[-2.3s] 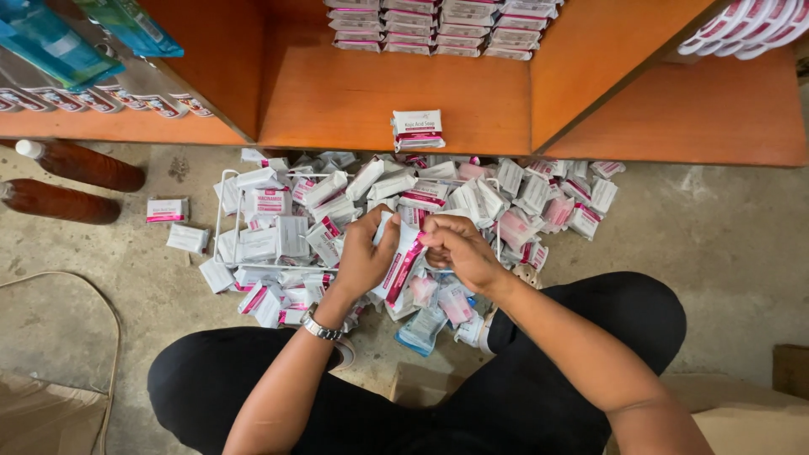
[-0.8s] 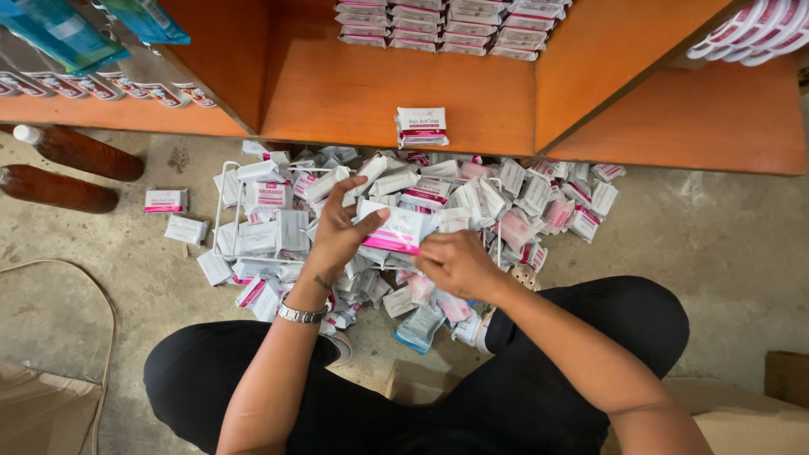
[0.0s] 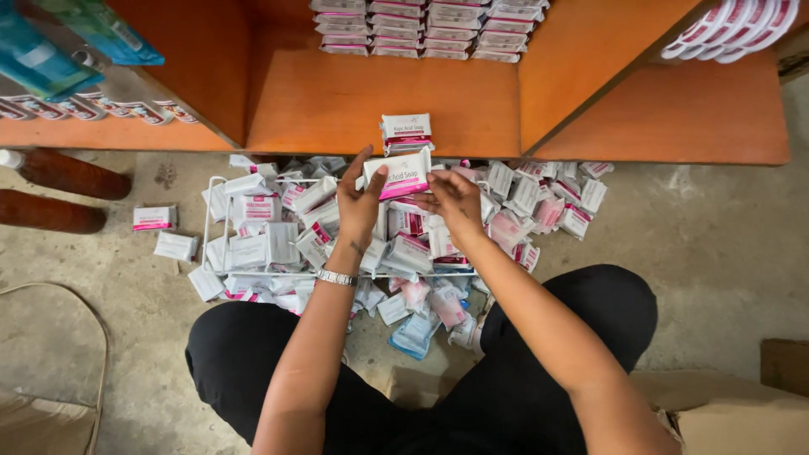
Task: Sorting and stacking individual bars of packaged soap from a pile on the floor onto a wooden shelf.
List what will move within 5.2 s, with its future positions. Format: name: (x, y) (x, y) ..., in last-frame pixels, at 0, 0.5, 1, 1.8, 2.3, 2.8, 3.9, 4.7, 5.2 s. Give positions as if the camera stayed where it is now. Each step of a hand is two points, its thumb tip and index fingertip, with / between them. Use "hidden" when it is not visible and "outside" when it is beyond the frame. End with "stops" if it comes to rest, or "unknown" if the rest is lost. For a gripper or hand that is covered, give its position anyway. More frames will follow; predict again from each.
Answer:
white and pink Kojic Acid soap bar: (398, 174) (411, 167) (417, 140) (413, 122) stops
white and pink Kojic Acid soap bar: (415, 198) (415, 198) (415, 198) (415, 198) (415, 198) (411, 202) (371, 226) (365, 232) (375, 233)
left hand: (383, 169)/(372, 149) (389, 175)/(371, 172) (395, 163)/(395, 147) (396, 167)/(396, 133) (393, 168)/(389, 130) (397, 195)/(397, 181) (325, 212)/(352, 215) (325, 213)/(340, 215) (326, 229)/(342, 238)
right hand: (431, 179)/(427, 177) (441, 167)/(438, 169) (442, 152)/(444, 142) (424, 159)/(439, 127) (424, 160)/(436, 133) (419, 225)/(431, 193) (396, 225)/(412, 232) (403, 237)/(408, 253) (424, 230)/(413, 236)

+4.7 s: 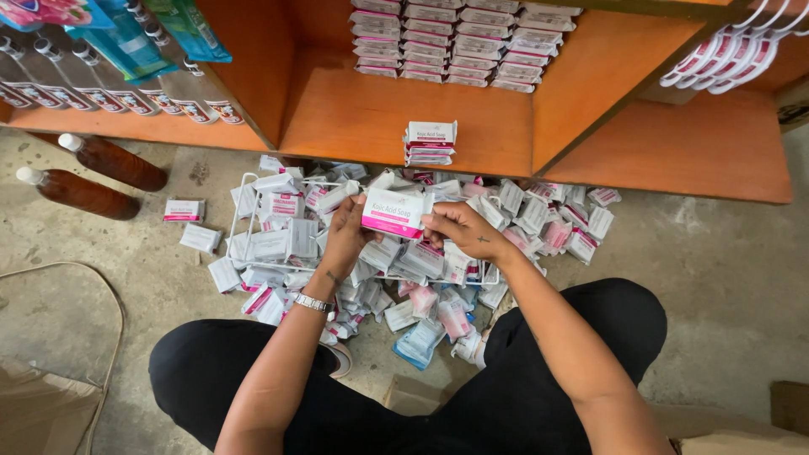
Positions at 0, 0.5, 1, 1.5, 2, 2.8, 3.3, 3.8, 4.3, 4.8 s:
white and pink Kojic Acid soap bar: (394, 212) (405, 210) (397, 213) (403, 202) (407, 205) (394, 201) (391, 207) (414, 206) (409, 188) (417, 171)
left hand: (358, 197)/(370, 202) (360, 209)/(371, 220) (365, 214)/(361, 233) (357, 205)/(372, 211) (371, 216)/(382, 236) (357, 203)/(368, 224) (355, 208)/(366, 228) (386, 223)/(392, 238) (372, 188)/(374, 209) (391, 171)/(395, 194)
right hand: (427, 219)/(429, 236) (446, 212)/(436, 218) (430, 213)/(428, 222) (447, 195)/(433, 211) (443, 198)/(432, 215) (436, 204)/(427, 214) (427, 214)/(417, 221) (454, 188)/(440, 195) (447, 193)/(439, 199) (452, 181)/(444, 183)

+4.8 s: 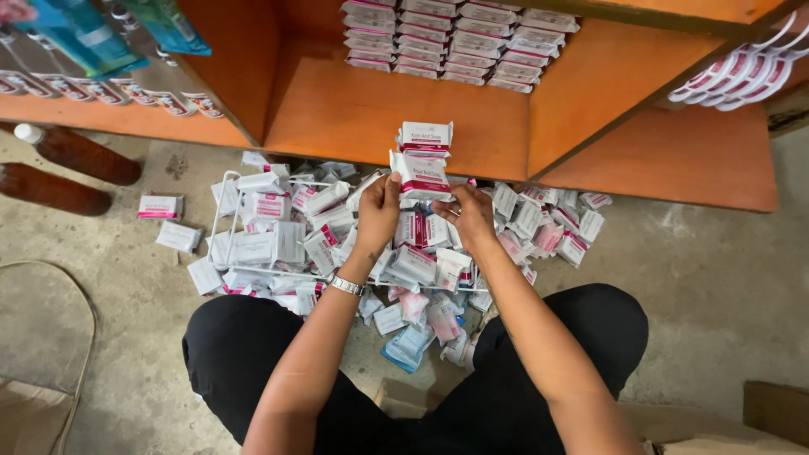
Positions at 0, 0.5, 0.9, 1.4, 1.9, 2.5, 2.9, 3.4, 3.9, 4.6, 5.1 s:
white and pink Kojic Acid soap bar: (422, 176) (432, 142) (436, 137) (433, 127) stops
white and pink Kojic Acid soap bar: hidden hidden hidden hidden hidden hidden hidden (391, 214) (409, 242) (407, 252) (424, 246)
left hand: (394, 176)/(398, 199) (403, 165)/(394, 149) (408, 171)/(407, 143) (410, 175)/(405, 137) (409, 171)/(402, 133) (394, 254)/(390, 223) (370, 264)/(380, 228) (392, 236)/(379, 188) (424, 276)/(410, 225) (381, 222)/(407, 248) (390, 232)/(423, 247)
right hand: (456, 186)/(449, 188) (462, 154)/(459, 153) (463, 151)/(461, 149) (455, 151)/(459, 138) (454, 148)/(470, 135) (424, 189)/(423, 184) (419, 208)/(418, 202) (435, 223)/(436, 220) (442, 236)/(443, 251) (434, 246)/(438, 242) (451, 220)/(453, 236)

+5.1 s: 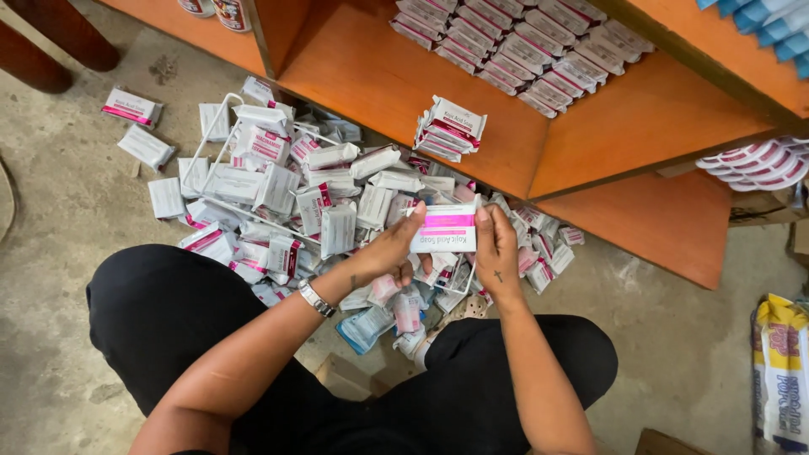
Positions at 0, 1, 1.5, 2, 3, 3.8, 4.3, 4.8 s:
white and pink Kojic Acid soap bar: (444, 229) (440, 221) (444, 220) (449, 222) (465, 192) (442, 177) (458, 154) (469, 145)
left hand: (420, 206)/(435, 231) (409, 197)/(399, 227) (412, 199)/(406, 223) (413, 207)/(424, 217) (430, 211)/(422, 217) (408, 169)/(408, 163) (434, 176)/(424, 142) (447, 176)/(438, 139)
right hand: (480, 211)/(472, 227) (479, 212)/(458, 219) (482, 210)/(461, 215) (490, 208)/(473, 210) (460, 208)/(458, 193) (460, 185)/(470, 180) (471, 175)/(472, 171) (479, 173)/(481, 165)

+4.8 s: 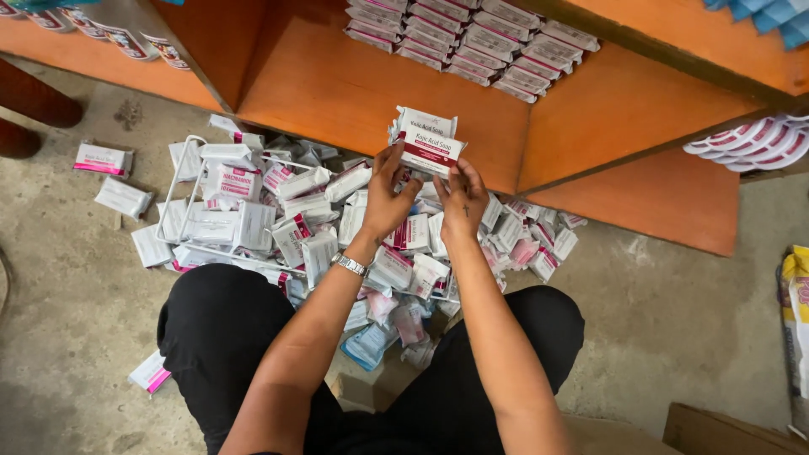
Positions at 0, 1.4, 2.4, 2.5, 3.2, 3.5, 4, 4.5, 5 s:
white and pink Kojic Acid soap bar: (430, 149) (425, 129) (427, 114) stops
white and pink Kojic Acid soap bar: hidden hidden hidden hidden hidden hidden (357, 239) (318, 291) (361, 296)
left hand: (418, 181)/(402, 142) (417, 188)/(400, 132) (405, 181)/(392, 134) (401, 188)/(395, 149) (386, 276)/(391, 234) (386, 285)/(383, 246) (374, 269)/(340, 239) (350, 317)/(294, 297) (379, 317)/(331, 288)
right hand: (454, 170)/(456, 160) (462, 156)/(452, 154) (467, 162)/(454, 153) (452, 173)/(440, 165) (412, 225)/(407, 219) (407, 228)/(403, 221) (360, 222)/(376, 200) (314, 246)/(312, 242) (376, 266)/(376, 259)

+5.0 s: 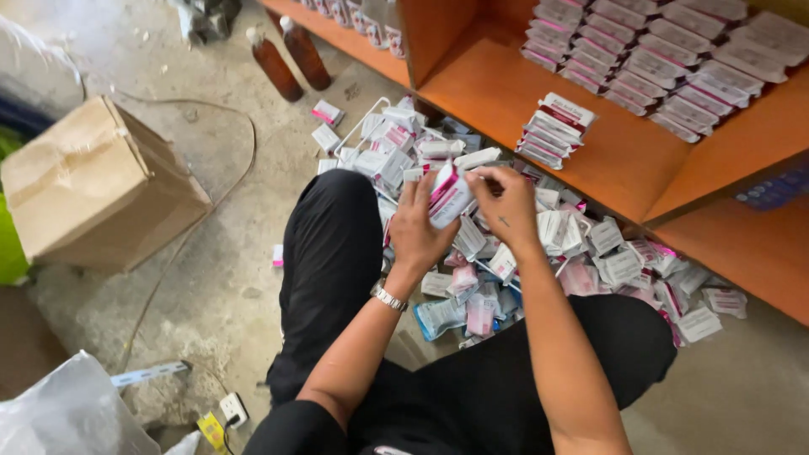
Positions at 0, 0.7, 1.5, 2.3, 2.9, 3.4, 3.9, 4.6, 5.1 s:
white and pink Kojic Acid soap bar: (449, 196) (469, 199) (457, 194) (462, 213) (430, 170) (438, 178) (439, 179) (439, 171) (434, 180)
left hand: (455, 220)/(432, 172) (483, 226)/(457, 204) (472, 216)/(453, 204) (454, 200)/(449, 194) (390, 160)/(397, 167) (405, 168)/(424, 179) (404, 169)/(403, 188) (407, 164)/(413, 186) (407, 170)/(416, 192)
right hand: (469, 178)/(471, 177) (485, 183)/(494, 184) (476, 178)/(479, 180) (474, 184)/(475, 188) (466, 165)/(456, 173) (471, 161)/(461, 179) (474, 162)/(465, 177) (477, 159)/(460, 165) (470, 158)/(456, 167)

